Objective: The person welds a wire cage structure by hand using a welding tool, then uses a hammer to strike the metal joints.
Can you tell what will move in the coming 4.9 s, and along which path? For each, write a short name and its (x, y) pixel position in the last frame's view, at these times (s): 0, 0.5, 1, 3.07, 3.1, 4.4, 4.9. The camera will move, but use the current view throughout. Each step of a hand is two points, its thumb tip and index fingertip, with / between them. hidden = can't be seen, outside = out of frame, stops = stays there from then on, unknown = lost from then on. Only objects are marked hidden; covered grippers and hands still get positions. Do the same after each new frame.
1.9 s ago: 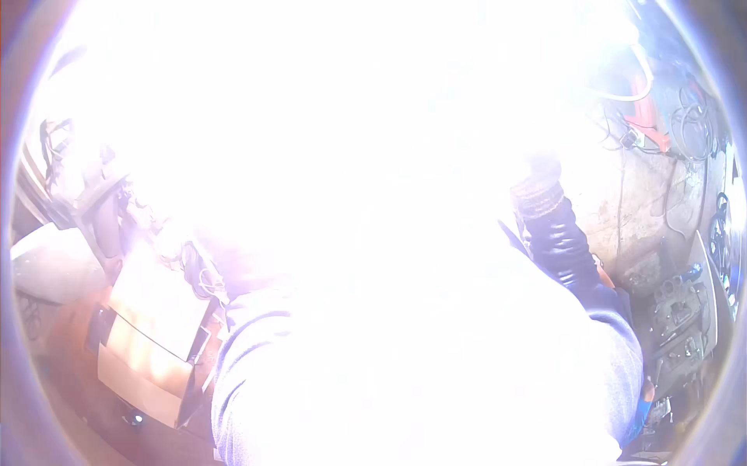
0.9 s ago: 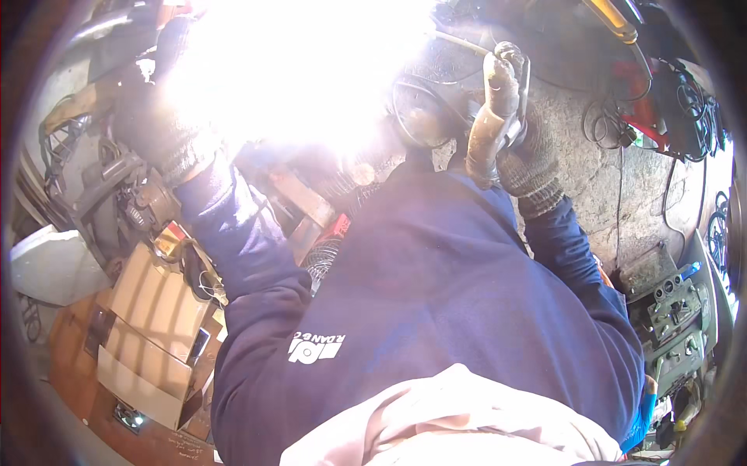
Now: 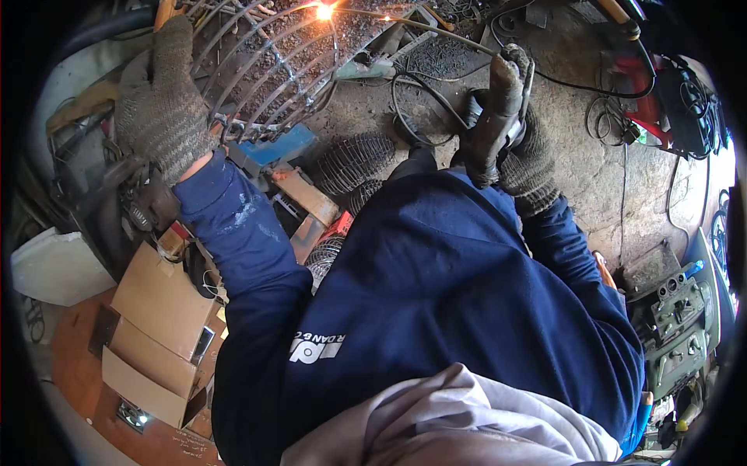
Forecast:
left hand: (177, 34)/(164, 36) (188, 18)/(174, 43) (190, 19)/(173, 47) (183, 22)/(169, 38) (183, 23)/(170, 37) (189, 37)/(166, 39) (187, 30)/(166, 36)
right hand: (470, 144)/(486, 93) (472, 142)/(481, 96) (477, 138)/(488, 94) (465, 140)/(475, 105) stops

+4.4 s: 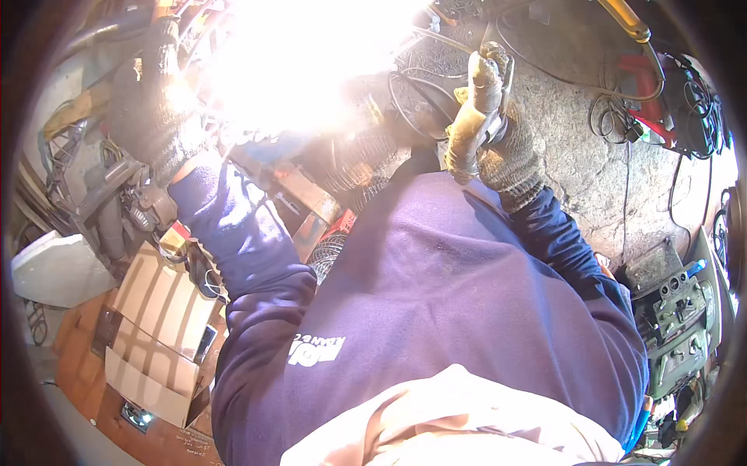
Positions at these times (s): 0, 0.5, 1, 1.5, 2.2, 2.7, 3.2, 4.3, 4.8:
curved wire cage: (257, 70) (255, 70) (259, 71) (260, 69) (256, 69) (261, 59) (251, 36) (255, 36) (256, 48)
welding electrode holder with rod: (479, 111) (479, 111) (484, 112) (478, 112) (505, 119) (504, 112) (518, 104) (504, 97) (502, 96)
left hand: (175, 48)/(154, 50) (172, 42)/(154, 48) (162, 59)/(155, 32) (162, 62)/(158, 32) (167, 18)/(169, 46) (171, 27)/(153, 51) (146, 42)/(146, 52) (151, 25)/(153, 59) (158, 58)/(145, 69)
right hand: (460, 141)/(469, 98) (462, 140)/(469, 101) (461, 135)/(465, 108) (458, 137)/(463, 106) (468, 131)/(472, 98) (483, 134)/(494, 102) (489, 127)/(496, 86) (495, 82)/(491, 58) (473, 122)/(477, 85)

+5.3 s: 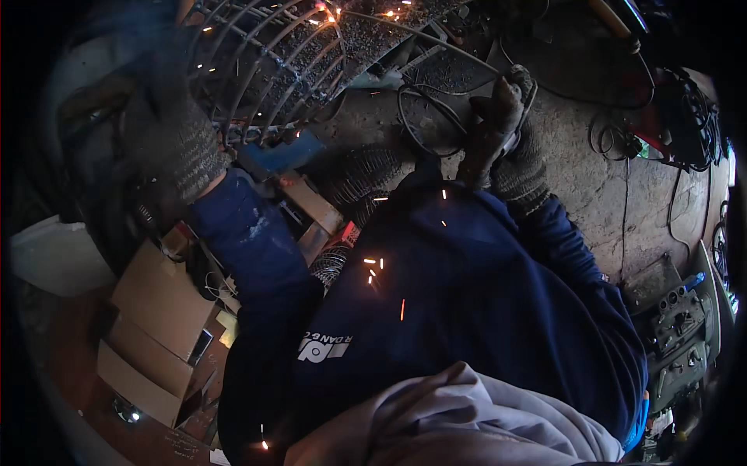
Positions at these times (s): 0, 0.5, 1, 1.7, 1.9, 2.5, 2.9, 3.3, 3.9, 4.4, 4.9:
welding electrode holder with rod: (498, 126) (494, 124) (494, 122) (496, 123) (494, 121) (488, 119) (487, 117) (507, 116) (487, 119) (485, 117) (494, 117)
left hand: (172, 58)/(157, 69) (177, 50)/(167, 74) (180, 64)/(164, 75) (172, 49)/(171, 77) (173, 47)/(173, 76) (176, 60)/(175, 86) (172, 71)/(148, 63) (173, 54)/(159, 66) (175, 51)/(171, 73) (172, 77)/(153, 90) (184, 62)/(156, 69)
right hand: (493, 115)/(490, 89) (474, 135)/(479, 92) (468, 141)/(474, 112) (471, 136)/(481, 97) (466, 137)/(471, 102) (463, 138)/(468, 107) (470, 138)/(476, 111) (474, 125)/(471, 101) (465, 129)/(472, 100) (462, 143)/(469, 111) (475, 126)/(481, 89)

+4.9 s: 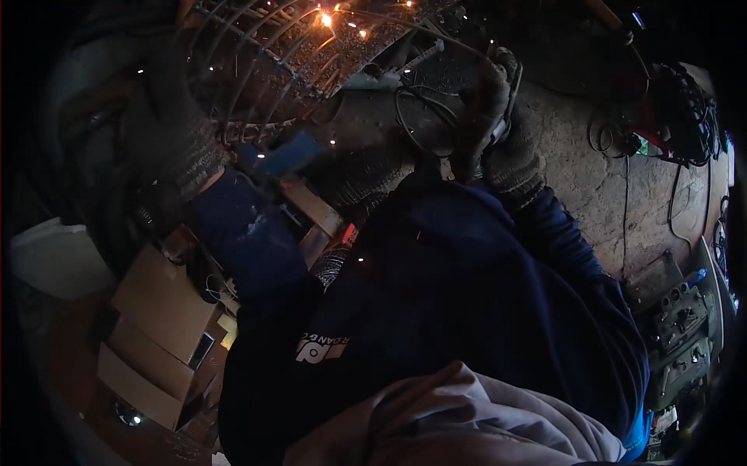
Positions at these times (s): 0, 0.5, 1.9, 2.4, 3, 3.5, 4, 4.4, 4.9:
welding electrode holder with rod: (487, 113) (474, 114) (470, 113) (466, 112) (479, 108) (466, 112) (462, 109) (463, 108) (472, 109)
left hand: (181, 64)/(154, 72) (170, 48)/(166, 74) (173, 38)/(167, 63) (172, 44)/(165, 70) (188, 49)/(159, 56) (178, 29)/(171, 51) (178, 34)/(171, 58) (186, 36)/(166, 57) (178, 36)/(170, 55)
right hand: (468, 122)/(474, 86) (452, 135)/(458, 107) (449, 135)/(457, 106) (446, 134)/(461, 104) (453, 138)/(458, 101) (448, 136)/(456, 104) (444, 138)/(456, 103) (460, 137)/(445, 107) (453, 129)/(462, 102)

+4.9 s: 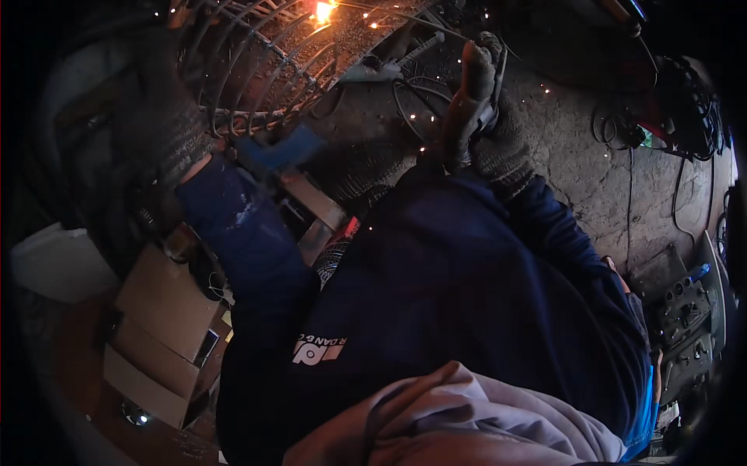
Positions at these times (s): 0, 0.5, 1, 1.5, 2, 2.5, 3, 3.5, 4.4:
curved wire cage: (258, 62) (258, 61) (257, 62) (256, 63) (257, 60) (274, 66) (275, 46) (267, 43) (249, 47)
welding electrode holder with rod: (473, 100) (464, 96) (462, 95) (494, 85) (484, 91) (489, 96) (504, 95) (507, 94) (496, 91)
left hand: (164, 38)/(159, 58) (166, 43)/(158, 63) (164, 46)/(158, 63) (165, 42)/(156, 59) (162, 44)/(157, 58) (189, 28)/(189, 45) (181, 48)/(173, 43) (165, 37)/(175, 50) (178, 60)/(175, 71)
right hand: (454, 121)/(463, 93) (448, 123)/(459, 85) (445, 100)/(438, 93) (475, 100)/(472, 81) (465, 119)/(473, 89) (470, 124)/(474, 93) (484, 120)/(492, 89) (482, 117)/(491, 86) (478, 113)/(482, 81)

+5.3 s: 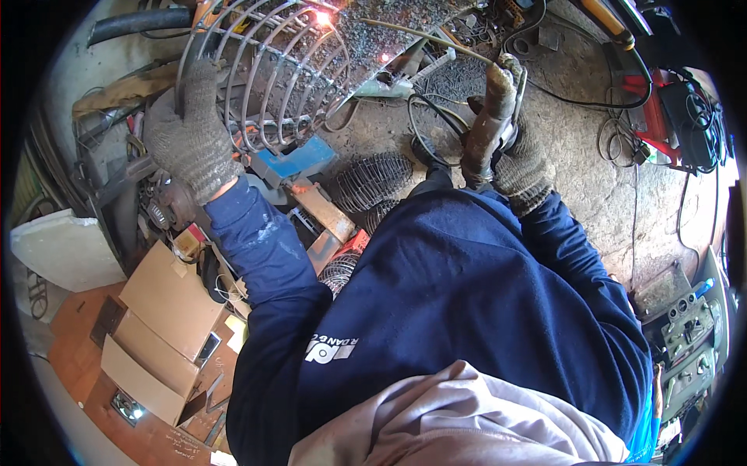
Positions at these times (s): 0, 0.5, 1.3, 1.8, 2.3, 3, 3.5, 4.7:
welding electrode holder with rod: (494, 120) (476, 110) (472, 109) (473, 110) (474, 111) (472, 105) (471, 103) (465, 102)
left hand: (208, 63)/(200, 80) (229, 67)/(206, 84) (228, 76)/(196, 94) (225, 81)/(196, 94) (227, 71)/(211, 88) (232, 68)/(209, 88) (227, 64)/(206, 79) (209, 69)/(185, 101)
right hand: (474, 142)/(480, 109) (466, 135)/(473, 104) (462, 136)/(466, 104) (464, 131)/(469, 104) (465, 135)/(471, 104) (464, 138)/(471, 97) (467, 124)/(470, 98) (450, 134)/(459, 95)

